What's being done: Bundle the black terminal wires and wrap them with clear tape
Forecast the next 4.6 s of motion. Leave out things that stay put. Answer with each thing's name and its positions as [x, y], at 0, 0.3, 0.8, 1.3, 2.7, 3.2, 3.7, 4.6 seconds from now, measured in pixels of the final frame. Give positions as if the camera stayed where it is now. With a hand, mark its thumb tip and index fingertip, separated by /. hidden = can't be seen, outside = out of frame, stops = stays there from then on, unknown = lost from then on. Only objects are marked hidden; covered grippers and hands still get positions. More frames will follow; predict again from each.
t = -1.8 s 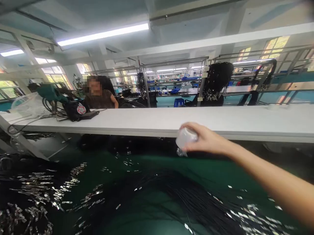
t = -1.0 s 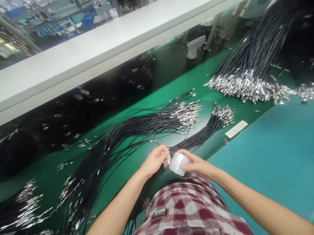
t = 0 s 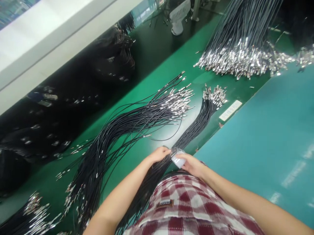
roll of clear tape: [179, 159] [180, 160] [187, 167] [173, 154] hidden [187, 173] [170, 156] [158, 165]
thick bundle of black terminal wires: [170, 155] [169, 157] [173, 157] hidden [169, 174] [177, 164] [178, 166] [174, 167]
right hand: [175, 155]/[173, 153] [179, 161]/[176, 153] [181, 167]/[182, 162] [176, 157]/[172, 145] [160, 168]/[167, 158] [187, 179]/[188, 163] [173, 172]/[171, 160] [175, 165]/[178, 169]

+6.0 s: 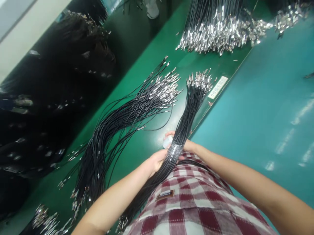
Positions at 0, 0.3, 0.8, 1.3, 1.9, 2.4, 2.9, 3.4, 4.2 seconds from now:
roll of clear tape: [168, 142] [166, 143] [157, 145] [190, 164] [184, 164] [179, 163] [181, 159] [175, 154] [158, 142]
thick bundle of black terminal wires: [173, 153] [173, 149] [163, 141] [168, 151] [167, 151] [168, 148] [170, 148] [164, 159] [126, 146]
left hand: [175, 150]/[179, 151] [165, 136]/[171, 142] [159, 142]/[157, 140] [165, 137]/[169, 152] [163, 140]/[172, 146] [184, 169]/[175, 153] [182, 149]/[175, 150] [172, 158]/[166, 159] [166, 151]/[157, 130]
right hand: [169, 145]/[167, 137] [167, 147]/[164, 138] [175, 144]/[171, 150] [181, 165]/[181, 158] [165, 150]/[162, 140] [174, 149]/[170, 154] [174, 153]/[176, 155] [177, 138]/[176, 140] [156, 129]/[154, 131]

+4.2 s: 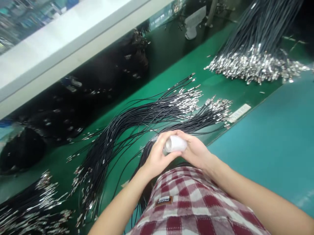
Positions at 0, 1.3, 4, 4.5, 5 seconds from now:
roll of clear tape: [175, 145] [146, 151] [75, 165] [4, 82] outside
left hand: [182, 155]/[177, 134] [141, 143]/[148, 140] [105, 178]/[73, 151] [7, 76]/[11, 72] [12, 51]/[5, 60]
right hand: [175, 133]/[172, 135] [148, 136]/[151, 137] unknown

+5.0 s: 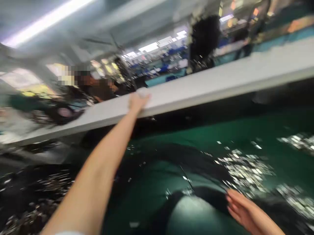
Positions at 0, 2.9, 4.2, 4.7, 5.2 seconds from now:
thick bundle of black terminal wires: [184, 194] outside hidden hidden hidden
thin bunch of black terminal wires: hidden hidden [202, 194] [186, 192] [172, 191]
left hand: [148, 97]/[142, 99] outside [182, 181]/[188, 174] [154, 179]/[143, 179] unknown
right hand: [228, 194]/[227, 194] outside [234, 215]/[240, 224] unknown

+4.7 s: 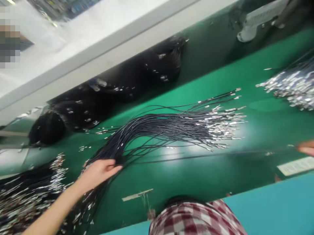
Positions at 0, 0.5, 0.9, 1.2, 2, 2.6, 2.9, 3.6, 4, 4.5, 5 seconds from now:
thin bunch of black terminal wires: [168, 162] [154, 165] [162, 164] [167, 166] [168, 171] [176, 180] [172, 175] [183, 181] [188, 180] [183, 171] [187, 173]

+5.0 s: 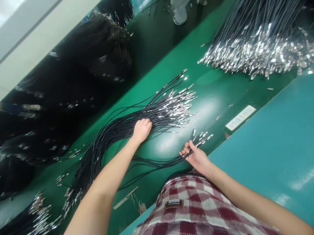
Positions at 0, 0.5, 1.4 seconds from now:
left hand: [152, 125]/[152, 125] [172, 156]/[173, 156] [167, 130]/[165, 130]
right hand: [188, 138]/[187, 146] [190, 139]/[187, 139] [190, 137]/[190, 144]

